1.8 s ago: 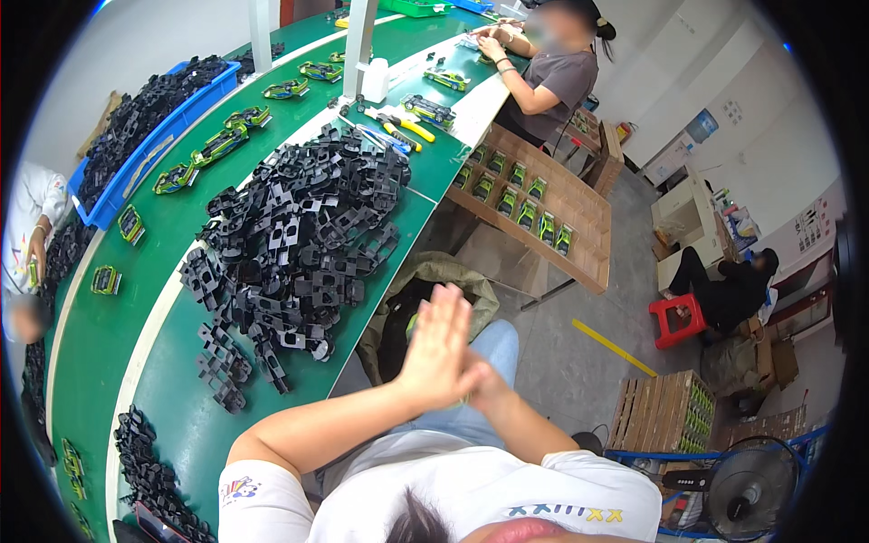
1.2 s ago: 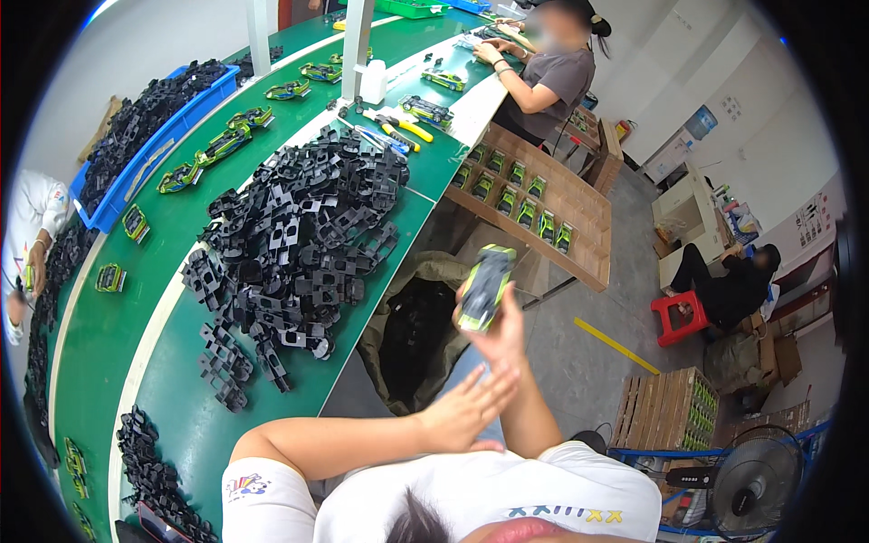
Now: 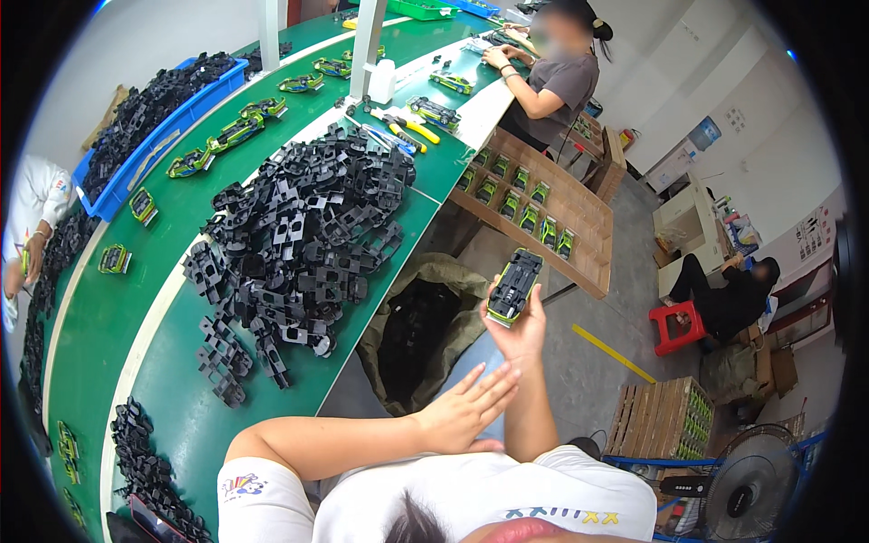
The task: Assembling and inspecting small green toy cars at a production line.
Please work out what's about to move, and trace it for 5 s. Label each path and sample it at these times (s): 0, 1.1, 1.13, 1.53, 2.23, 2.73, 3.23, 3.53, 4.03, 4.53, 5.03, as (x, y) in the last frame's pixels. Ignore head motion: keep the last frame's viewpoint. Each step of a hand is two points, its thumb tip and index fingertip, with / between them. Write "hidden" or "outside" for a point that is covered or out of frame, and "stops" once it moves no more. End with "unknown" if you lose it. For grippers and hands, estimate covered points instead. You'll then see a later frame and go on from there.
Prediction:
green toy car: (513, 286) (497, 293) (507, 289) (491, 304) (460, 332) (454, 331) (454, 327) (448, 316) (449, 320) (455, 327) (457, 323)
left hand: (495, 449)/(511, 387) (498, 443)/(508, 382) (499, 438)/(507, 375) (488, 379)/(473, 317) (471, 329)/(469, 320) (470, 331)/(463, 314) (462, 332)/(463, 308) (456, 317)/(455, 300) (458, 319)/(456, 301) (464, 331)/(465, 307) (451, 342)/(452, 304)
right hand: (538, 285)/(511, 273) (521, 288)/(486, 279) (526, 288)/(491, 278) (472, 351)/(445, 340) (486, 325)/(463, 323) (535, 318)/(509, 304) (562, 328)/(504, 289) (547, 345)/(496, 304) (552, 337)/(505, 286) (557, 335)/(512, 287) (450, 329)/(494, 289)

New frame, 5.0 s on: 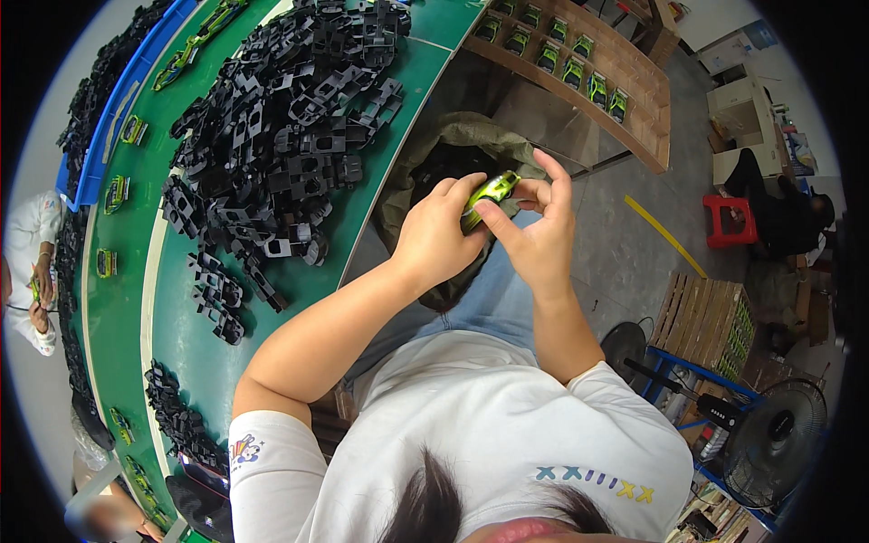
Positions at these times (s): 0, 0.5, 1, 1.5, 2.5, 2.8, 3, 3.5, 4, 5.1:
green toy car: (487, 200) (484, 192) (486, 192) (480, 205) (481, 207) (477, 209) (477, 200) (491, 222) (636, 139) hidden
left hand: (482, 225)/(481, 175) (472, 216)/(473, 177) (471, 212)/(471, 170) (499, 215)/(496, 182) (483, 200)/(492, 171) (481, 199)/(492, 171) (480, 200)/(486, 175) (477, 232)/(509, 200) (460, 240)/(471, 194) (451, 220)/(450, 227)
right hand: (477, 210)/(534, 154) (474, 206)/(521, 148) (479, 204)/(529, 154) (514, 189)/(506, 155) (617, 213)/(554, 152) (615, 209)/(544, 148) (603, 192)/(545, 192) (520, 214)/(496, 214) (643, 136)/(640, 143) outside

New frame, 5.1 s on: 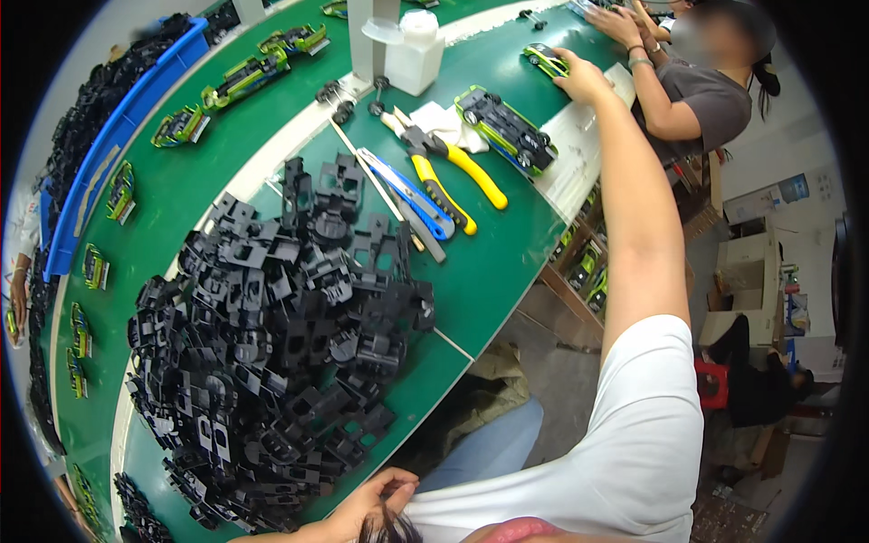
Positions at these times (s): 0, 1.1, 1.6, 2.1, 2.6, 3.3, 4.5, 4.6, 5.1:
green toy car: (547, 62) outside outside outside outside (416, 541) stops
left hand: (413, 487)/(411, 479) (449, 520)/(453, 500) (451, 532)/(457, 509) (439, 510)/(453, 496) (442, 517)/(446, 489) (437, 508)/(438, 485) (430, 504)/(431, 479) (435, 508)/(436, 483) (435, 508)/(434, 494)
right hand: (554, 83)/(554, 52) (511, 532)/(513, 483) outside/(524, 510) outside/(460, 530) outside/(484, 520) (412, 520)/(472, 508) (407, 523)/(468, 502) (410, 525)/(469, 501) (415, 523)/(466, 500)

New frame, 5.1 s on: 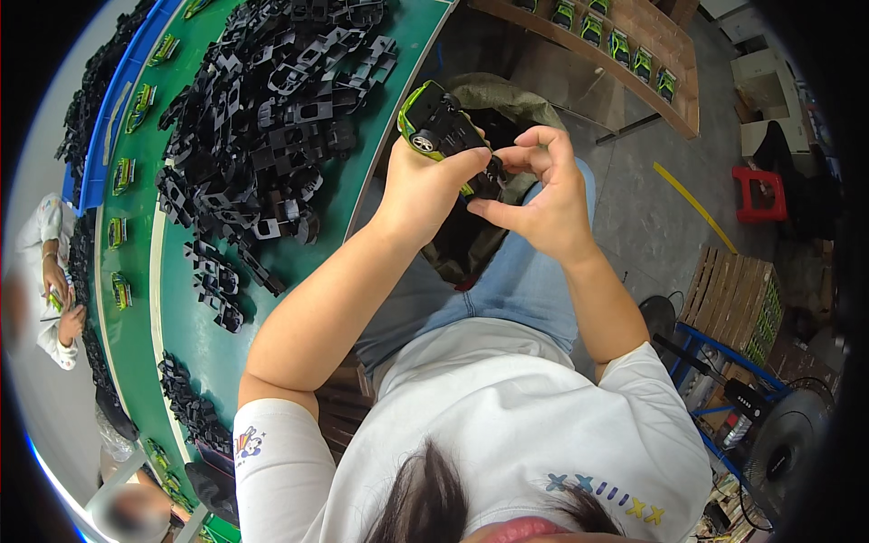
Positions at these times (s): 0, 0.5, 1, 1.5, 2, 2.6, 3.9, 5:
green toy car: (449, 140) (436, 143) (453, 155) (454, 162) (468, 181) (471, 179) (451, 158) (442, 166)
left hand: (481, 150)/(472, 132) (463, 142)/(452, 116) (345, 96)/(481, 114) (343, 100)/(485, 123) (374, 101)/(505, 146) (383, 95)/(509, 146) (355, 95)/(482, 118) (343, 154)/(457, 122)
right hand: (471, 205)/(517, 143) (464, 217)/(517, 157) (577, 287)/(509, 205) (607, 268)/(537, 169) (627, 228)/(534, 125) (642, 250)/(551, 136) (544, 244)/(545, 203) (485, 194)/(493, 180)

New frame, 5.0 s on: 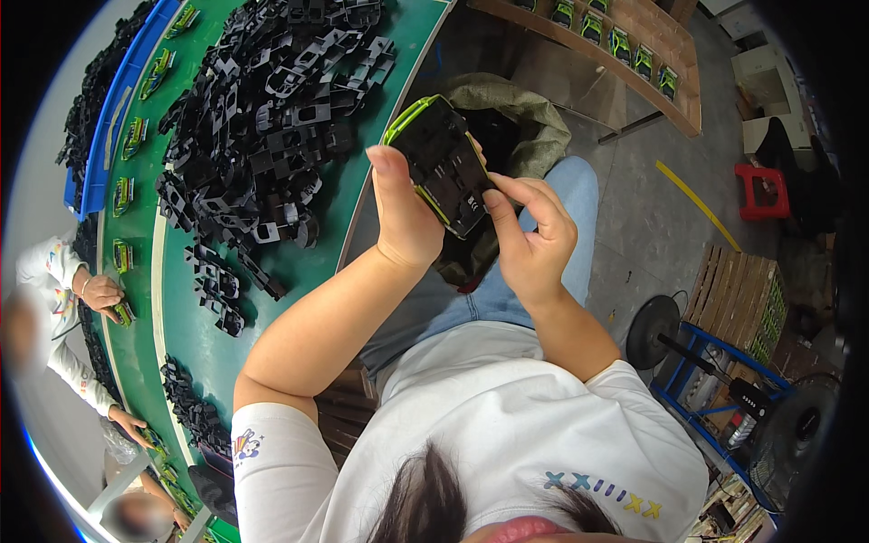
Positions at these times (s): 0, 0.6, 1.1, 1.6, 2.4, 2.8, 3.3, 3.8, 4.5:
green toy car: (443, 166) (451, 161) (455, 164) (473, 175) (481, 180) (480, 177) (478, 178) (477, 182) (517, 166)
left hand: (341, 155)/(458, 121) (343, 100)/(482, 122) (357, 98)/(487, 124) (420, 114)/(495, 138) (428, 116)/(506, 143) (404, 105)/(507, 141) (390, 103)/(506, 139) (398, 105)/(508, 132) (537, 181)/(525, 153)
right hand: (487, 194)/(495, 180) (566, 256)/(528, 198) (566, 243)/(534, 207) (484, 258)/(510, 187) (490, 258)/(521, 187) (488, 265)/(519, 193) (486, 268)/(516, 196) (482, 272)/(514, 202) (549, 236)/(565, 177)

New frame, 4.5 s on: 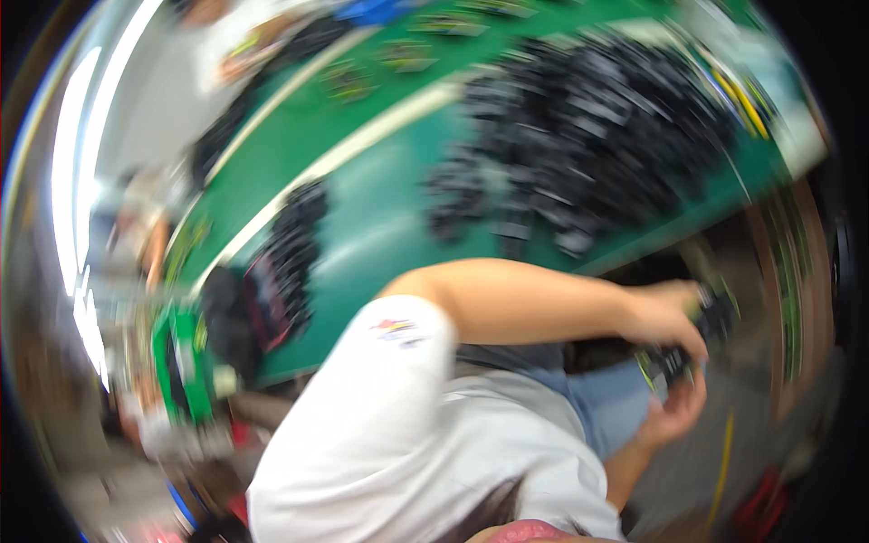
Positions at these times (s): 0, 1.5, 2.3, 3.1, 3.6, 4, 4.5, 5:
green toy car: (690, 339) hidden hidden hidden (684, 346) (656, 354) (649, 347) (657, 332)
left hand: (700, 362)/(704, 338) (747, 185)/(731, 132) (757, 210)/(755, 184) (749, 229)/(751, 206) (679, 351)/(692, 326) (656, 352)/(668, 331) (676, 346)/(671, 340) (668, 343)/(678, 326)
right hand: (661, 396)/(697, 371) (616, 173)/(589, 165) (619, 190)/(592, 179) (598, 178)/(570, 166) (686, 358)/(693, 330) (656, 363)/(668, 337) (656, 359)/(676, 329) (696, 373)/(707, 330)

